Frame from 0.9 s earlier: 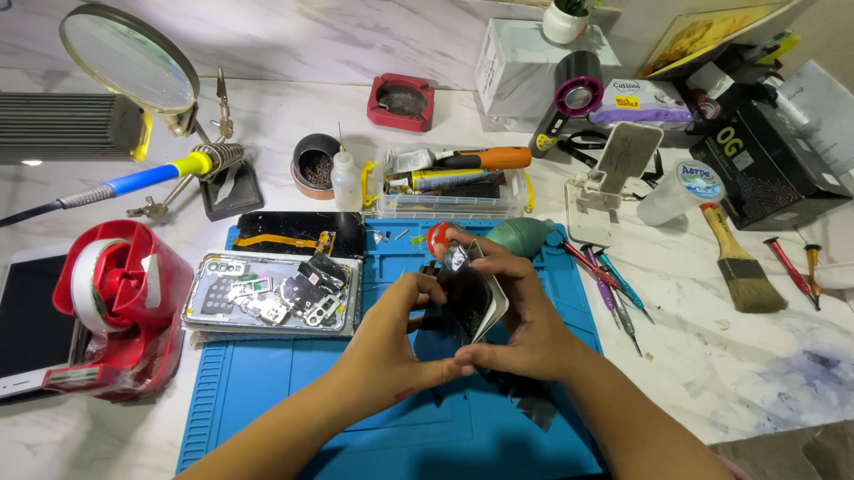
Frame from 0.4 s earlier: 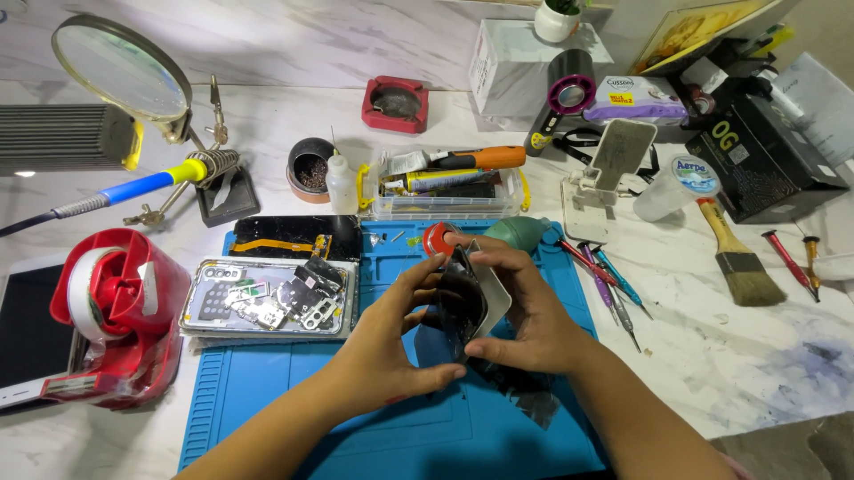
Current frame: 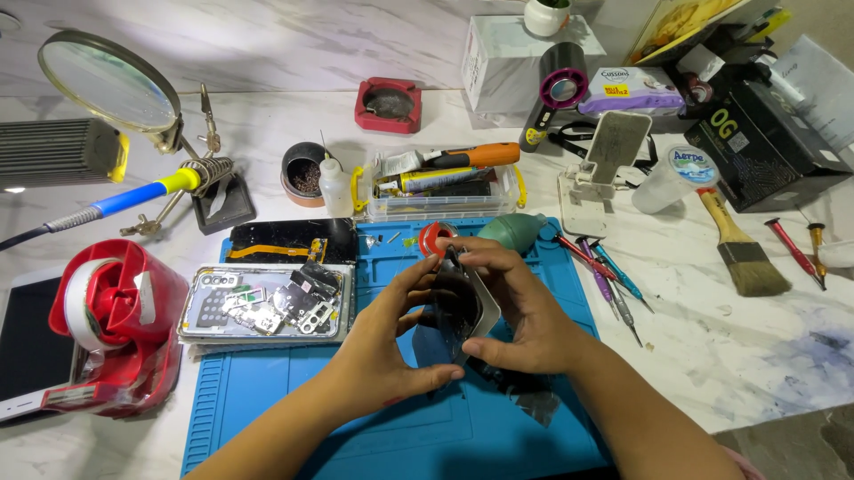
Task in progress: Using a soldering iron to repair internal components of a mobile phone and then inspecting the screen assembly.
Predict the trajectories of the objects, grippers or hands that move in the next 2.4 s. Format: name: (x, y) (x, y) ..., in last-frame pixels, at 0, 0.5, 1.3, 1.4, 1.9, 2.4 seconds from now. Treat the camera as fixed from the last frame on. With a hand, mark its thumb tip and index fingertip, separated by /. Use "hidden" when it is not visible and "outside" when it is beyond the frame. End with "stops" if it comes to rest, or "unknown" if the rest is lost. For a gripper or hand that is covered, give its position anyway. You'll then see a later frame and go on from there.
phone screen assembly with peeling backing sheet: (463, 304) (463, 315) (463, 313) (465, 314) (460, 315) (478, 326)
left hand: (463, 373)/(435, 257) (462, 374)/(437, 261) (438, 331)/(453, 283) (440, 333)/(455, 284) (437, 337)/(449, 281) (464, 381)/(456, 278)
right hand: (464, 344)/(459, 264) (472, 339)/(466, 276) (458, 327)/(477, 269) (458, 330)/(476, 272) (464, 343)/(491, 297) (485, 343)/(486, 303)

